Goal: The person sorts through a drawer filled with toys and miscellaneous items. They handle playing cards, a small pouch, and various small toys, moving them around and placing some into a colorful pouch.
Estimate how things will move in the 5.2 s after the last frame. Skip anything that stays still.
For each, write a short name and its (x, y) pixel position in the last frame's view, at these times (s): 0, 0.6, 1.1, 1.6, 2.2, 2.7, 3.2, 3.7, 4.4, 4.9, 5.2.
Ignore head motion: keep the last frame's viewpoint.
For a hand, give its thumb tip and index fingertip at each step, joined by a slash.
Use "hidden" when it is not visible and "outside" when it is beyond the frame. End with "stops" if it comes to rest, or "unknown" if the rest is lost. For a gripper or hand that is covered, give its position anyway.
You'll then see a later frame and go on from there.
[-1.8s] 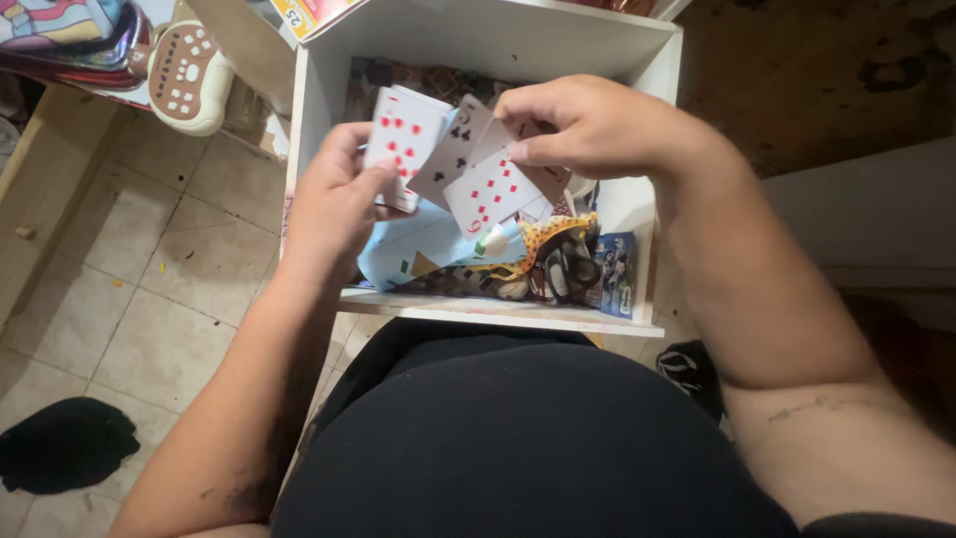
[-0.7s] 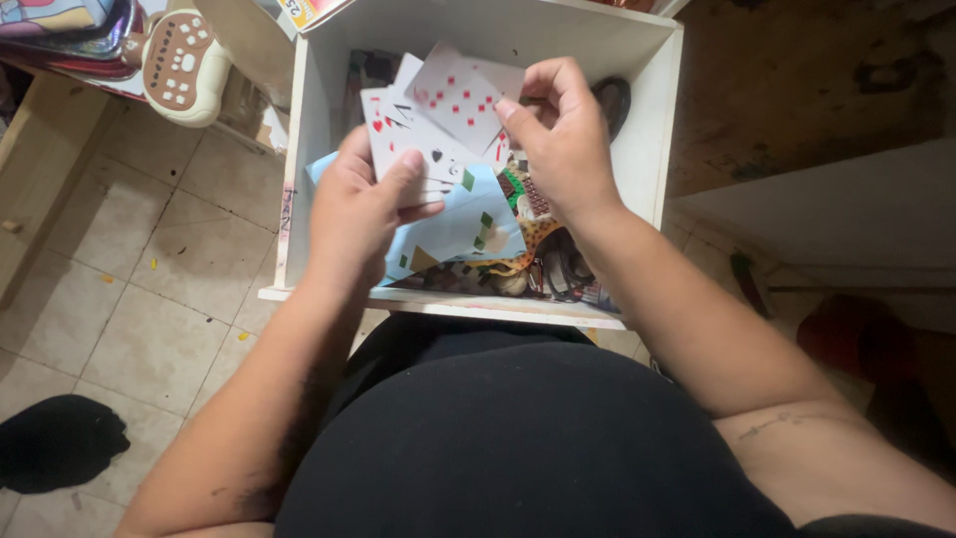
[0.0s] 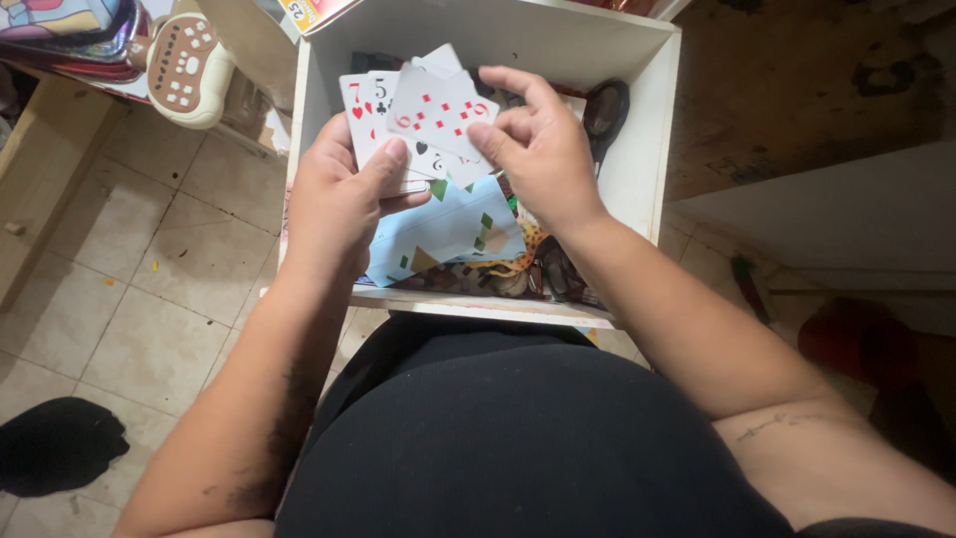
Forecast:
stack of playing cards: (385, 131) (395, 130) (347, 145) (350, 147) (429, 201) (438, 213) (438, 212) (427, 203) (446, 181) (422, 177) (421, 190)
few loose playing cards with six of diamonds: (442, 114) (410, 154) (357, 170) (361, 168) (424, 218) (433, 227) (434, 225) (420, 219) (441, 196) (406, 174) (401, 181)
ace of diamonds card: hidden hidden hidden hidden hidden hidden hidden (508, 114) (472, 185) (435, 173) (429, 187)
picture card: hidden hidden hidden hidden hidden hidden hidden (594, 88) (569, 176) (532, 125) outside
light blue bag with green diamonds: (441, 227) (441, 227) (441, 227) (441, 227) (401, 210) stops
small black and beige pouch: (571, 112) (571, 112) (534, 129) (531, 161) (526, 221) (511, 188) stops
left hand: (398, 140)/(398, 116) (414, 146)/(394, 118) (351, 146)/(346, 115) (357, 149)/(351, 115) (433, 204)/(430, 163) (446, 214)/(442, 191) (447, 214)/(443, 194) (431, 205)/(427, 171) (443, 164)/(452, 143) (437, 186)/(429, 145) (432, 199)/(423, 154)
right hand: (472, 129)/(487, 75) (450, 161)/(443, 133) (520, 147)/(515, 95) (500, 167)/(499, 134) (480, 222)/(483, 233) (515, 122)/(504, 112) (526, 116)/(514, 113) (552, 116)/(541, 82) (516, 170)/(516, 126) (515, 105)/(505, 76) outside

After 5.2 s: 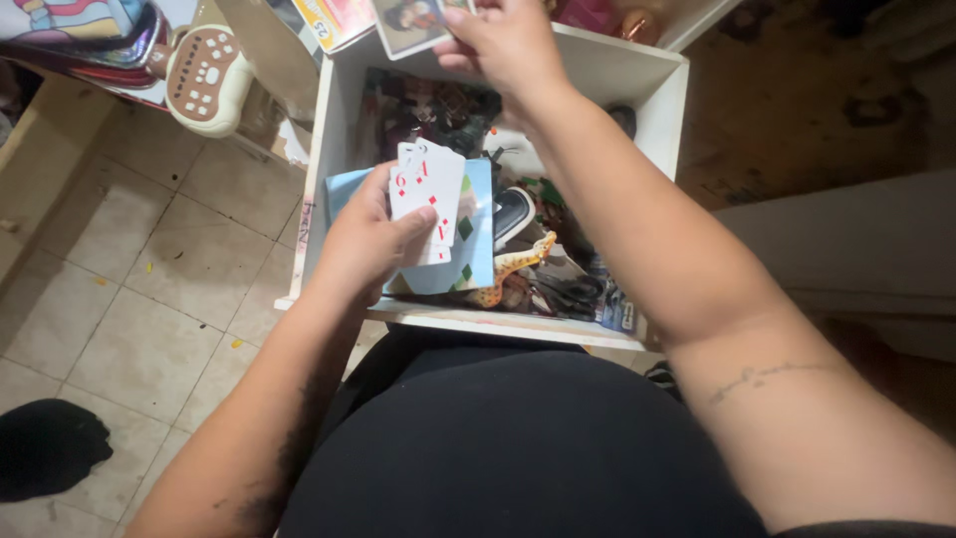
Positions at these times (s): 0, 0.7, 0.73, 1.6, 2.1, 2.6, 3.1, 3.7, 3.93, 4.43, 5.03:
stack of playing cards: (424, 203) (420, 199) (418, 199) (491, 192) (536, 140) (654, 95) (682, 107) (608, 142) (573, 163) (573, 169) (580, 154)
ace of diamonds card: (432, 200) (428, 196) (425, 196) hidden hidden (641, 102) (667, 113) hidden hidden hidden (572, 159)
picture card: (418, 18) (329, 6) (329, 6) (329, 6) hidden hidden hidden hidden hidden hidden hidden
dark blue printed leaflet: (615, 306) (615, 306) (615, 306) (615, 306) (615, 306) (589, 256) (570, 248) (517, 126) (479, 151) (486, 193) (477, 179)
left hand: (435, 212)/(426, 168) (427, 206)/(422, 165) (426, 205)/(422, 165) (496, 263)/(512, 132) (549, 208)/(573, 113) (569, 241)/(589, 197) (544, 235)/(567, 232) (475, 143)/(463, 147) (428, 136)/(426, 150) (451, 219)/(459, 195) (425, 208)/(457, 163)
right hand: (451, 14)/(451, 11) (419, 11)/(449, 18) (423, 30)/(449, 29) (473, 232)/(451, 212) (524, 171)/(491, 141) (616, 95)/(615, 68) (640, 104)/(637, 78) (575, 166)/(577, 132) (534, 189)/(531, 147) (534, 182)/(542, 154) (530, 169)/(539, 147)

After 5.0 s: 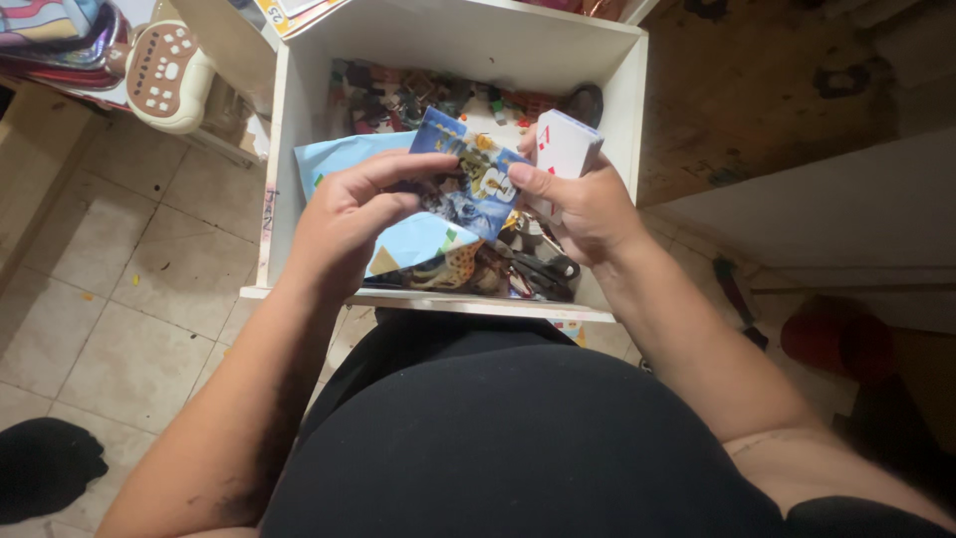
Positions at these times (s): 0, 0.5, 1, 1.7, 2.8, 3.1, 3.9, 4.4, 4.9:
stack of playing cards: (565, 154) (565, 149) (574, 135) (600, 120) (448, 68) (428, 69) (442, 67) (455, 29) (469, 108)
ace of diamonds card: (557, 158) (556, 155) (567, 141) (590, 126) hidden hidden hidden hidden hidden
dark blue printed leaflet: (466, 175) (315, 4) (295, 20) (266, 41) (377, 86) (369, 63) hidden hidden hidden
left hand: (414, 207)/(446, 162) (314, 14)/outside unknown
right hand: (517, 169)/(525, 148) (519, 159)/(527, 143) (531, 146)/(539, 133) (553, 132)/(557, 118) (420, 95)/(438, 66) (407, 99)/(426, 65) (403, 10)/(403, 21) (422, 56)/(435, 56) (446, 153)/(454, 129)

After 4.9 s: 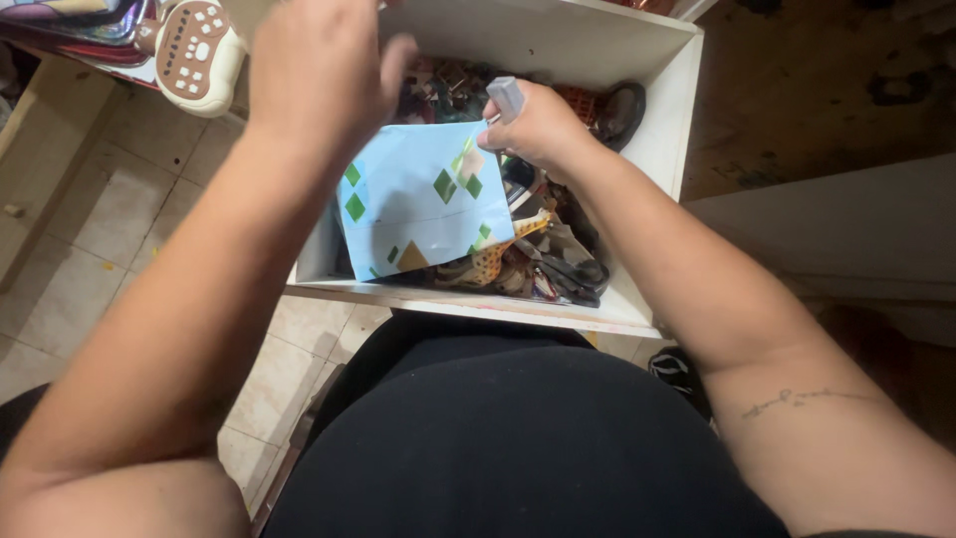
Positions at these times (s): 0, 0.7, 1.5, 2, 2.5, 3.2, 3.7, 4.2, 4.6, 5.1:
stack of playing cards: (505, 99) (580, 68) (572, 120) (596, 150) (623, 162) (620, 160) (495, 181) (495, 135) (526, 182) (510, 196)
ace of diamonds card: hidden (574, 69) (585, 122) (593, 158) (619, 172) (615, 167) (584, 175) (550, 183) (522, 190) (504, 195)
light blue bag with green diamonds: (423, 199) (477, 165) (420, 131) (446, 133) (170, 123) (126, 17) (94, 25) (123, 34) stops
two of clubs card: hidden hidden hidden hidden hidden hidden hidden (457, 168) (429, 172) (457, 178)
ten of spades card with blue back: hidden hidden hidden hidden (466, 198) (466, 198) (466, 198) (431, 157) (470, 190) (462, 228)
left hand: (411, 63)/(387, 9) (370, 143)/(390, 94) (313, 90)/(317, 76) (426, 205)/(391, 113) (175, 169)/(139, 160) (129, 42)/(104, 4) (128, 28)/(104, 8) (392, 189)/(350, 136) (426, 191)/(419, 176) (432, 194)/(439, 151)
right hand: (478, 144)/(488, 119) (549, 95)/(544, 78) (528, 149)/(533, 90) (566, 136)/(555, 131) (606, 144)/(576, 152) (586, 155)/(578, 150) (490, 235)/(499, 177) (484, 165)/(482, 131) (506, 150)/(479, 161) (492, 228)/(458, 194)

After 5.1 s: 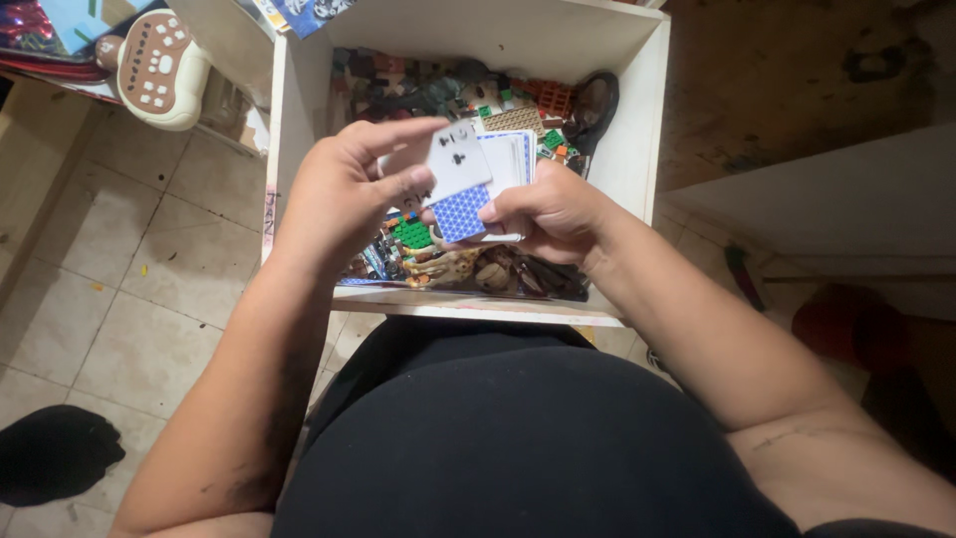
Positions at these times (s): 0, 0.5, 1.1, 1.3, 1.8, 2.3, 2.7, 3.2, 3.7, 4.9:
stack of playing cards: (508, 176) (517, 173) (516, 163) (521, 151) (519, 158) (514, 163) (510, 170) (506, 173) (512, 164) (338, 106)
ace of diamonds card: (502, 176) hidden hidden hidden hidden hidden hidden (490, 182) (514, 206) hidden
two of clubs card: (453, 160) (439, 154) (461, 166) (470, 169) (453, 162) (447, 164) (443, 162) (409, 119) (467, 175) hidden
ten of spades card with blue back: (460, 212) (507, 169) (500, 163) (510, 160) (495, 165) (483, 169) (476, 170) (443, 165) (506, 155) (337, 122)
left hand: (428, 178)/(433, 133) (430, 172)/(421, 155) (465, 188)/(452, 133) (510, 201)/(477, 150) (503, 226)/(467, 141) (491, 225)/(464, 141) (481, 231)/(464, 140) (429, 177)/(422, 125) (464, 213)/(465, 100) (293, 120)/(306, 70)
right hand: (491, 211)/(455, 177) (494, 182)/(472, 148) (504, 139)/(476, 152) (499, 137)/(471, 156) (497, 165)/(472, 162) (491, 174)/(468, 164) (486, 187)/(465, 161) (503, 167)/(469, 154) (493, 159)/(467, 137) (533, 226)/(462, 185)

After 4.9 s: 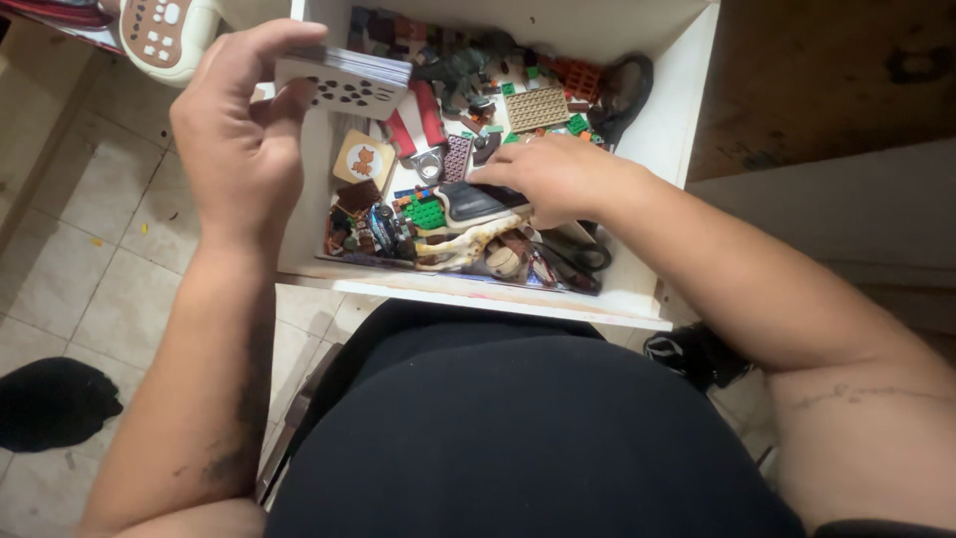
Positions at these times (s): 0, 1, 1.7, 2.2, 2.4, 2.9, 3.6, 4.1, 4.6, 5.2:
stack of playing cards: (347, 81) (331, 62) (329, 50) (331, 54) (343, 61) (556, 144) (601, 131) (604, 126) (594, 132) (523, 246)
small black and beige pouch: (481, 202) (544, 78) (708, 73) (724, 185) hidden hidden hidden hidden hidden hidden
toy giraffe: (471, 242) (471, 242) (471, 242) (471, 242) (471, 242) (471, 242) (473, 149) (503, 118) (495, 111) (495, 111)
ten of spades card with blue back: (344, 93) (328, 76) (324, 62) (328, 65) (340, 73) (550, 149) hidden hidden (588, 139) hidden
left hand: (298, 94)/(313, 39) (267, 97)/(292, 33) (263, 96)/(292, 36) (265, 101)/(295, 43) (275, 103)/(316, 43) (539, 136)/(585, 86) (428, 154)/(441, 139) (477, 93)/(501, 75) (393, 138)/(398, 79) (509, 245)/(550, 203)
right hand: (542, 218)/(471, 173) (554, 153)/(552, 133) (757, 36)/(752, 51) (719, 184)/(759, 160) (748, 133)/(800, 108) (521, 188)/(508, 105) (567, 150)/(567, 125) (568, 145)/(570, 119) (557, 149)/(554, 126) (488, 253)/(463, 212)

